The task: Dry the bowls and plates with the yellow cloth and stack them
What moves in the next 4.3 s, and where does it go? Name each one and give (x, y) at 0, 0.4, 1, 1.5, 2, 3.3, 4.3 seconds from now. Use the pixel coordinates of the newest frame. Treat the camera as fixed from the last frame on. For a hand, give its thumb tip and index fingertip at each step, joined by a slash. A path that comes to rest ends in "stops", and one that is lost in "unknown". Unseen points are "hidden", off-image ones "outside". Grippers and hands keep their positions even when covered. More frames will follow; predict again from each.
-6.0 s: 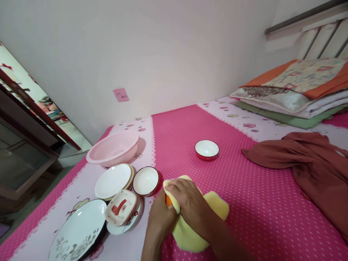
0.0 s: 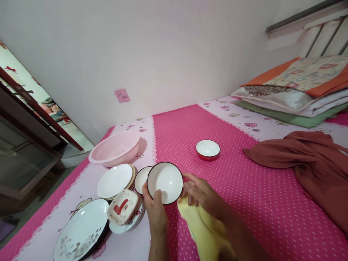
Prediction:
orange bowl with white inside: (165, 183) (185, 175) (180, 179) (208, 142) (208, 145) (207, 148) (207, 148)
orange bowl with white inside: (141, 180) (141, 180) (141, 180) (141, 180) (141, 180) (144, 180) (153, 188)
left hand: (160, 187)/(150, 180) (165, 182)/(170, 172) (172, 188)/(172, 183) (175, 189)/(175, 185) (164, 186)/(165, 184) (168, 194)/(165, 190) (157, 180)/(162, 175)
right hand: (183, 182)/(179, 176) (188, 178)/(187, 186) (190, 183)/(187, 181) (217, 147)/(213, 146) (211, 144)/(215, 147) (156, 173)/(159, 178) (168, 168)/(169, 171)

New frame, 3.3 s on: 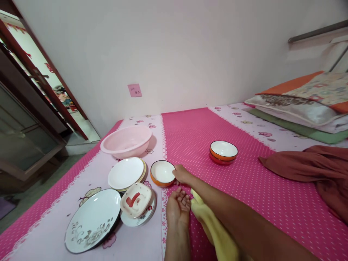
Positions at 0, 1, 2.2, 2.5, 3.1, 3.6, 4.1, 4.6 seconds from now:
yellow cloth: (216, 231) (216, 231) (217, 192) (217, 180) (209, 223) (212, 215) (205, 204) (213, 206)
orange bowl with white inside: (163, 173) (186, 181) (182, 180) (193, 190) (207, 191) (208, 190) (195, 180) (205, 184)
left hand: (181, 192)/(179, 188) (174, 175)/(178, 172) (169, 178)/(168, 173) (184, 181)/(180, 174) (201, 195)/(201, 190) (203, 194)/(197, 188) (186, 180)/(176, 172) (196, 188)/(189, 175)
right hand: (167, 169)/(169, 175) (184, 165)/(184, 169) unknown

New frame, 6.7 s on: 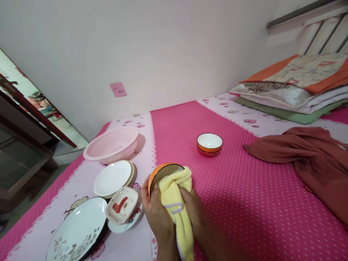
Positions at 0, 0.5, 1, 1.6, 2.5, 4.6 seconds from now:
yellow cloth: (177, 208) (182, 207) (189, 200) (200, 197) (199, 211) hidden
orange bowl with white inside: (164, 181) (164, 182) (170, 183) (170, 180) (185, 180) (169, 192)
left hand: (156, 182)/(150, 176) (158, 180)/(154, 173) (166, 180)/(167, 175) (164, 185)/(164, 174) (181, 178)/(174, 169) (158, 180)/(156, 185)
right hand: (174, 186)/(169, 181) (177, 186)/(173, 176) (183, 179)/(180, 173) (200, 174)/(197, 168) (188, 181)/(179, 174) unknown

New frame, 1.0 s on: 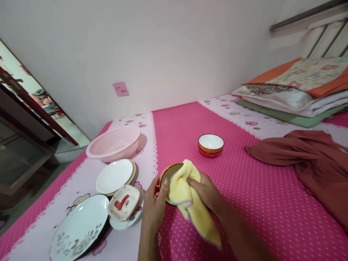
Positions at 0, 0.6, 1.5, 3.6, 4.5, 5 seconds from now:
yellow cloth: (190, 199) (201, 196) (199, 210) hidden (190, 212) (190, 213)
orange bowl with white inside: (172, 182) (171, 179) (185, 179) (170, 191) (168, 163) (202, 134)
left hand: (168, 179)/(169, 175) (166, 184)/(165, 173) (182, 178)/(176, 169) (160, 179)/(157, 183) (169, 168)/(167, 168) (200, 131)/(196, 133)
right hand: (184, 178)/(181, 172) (201, 174)/(198, 167) (189, 180)/(180, 173) unknown

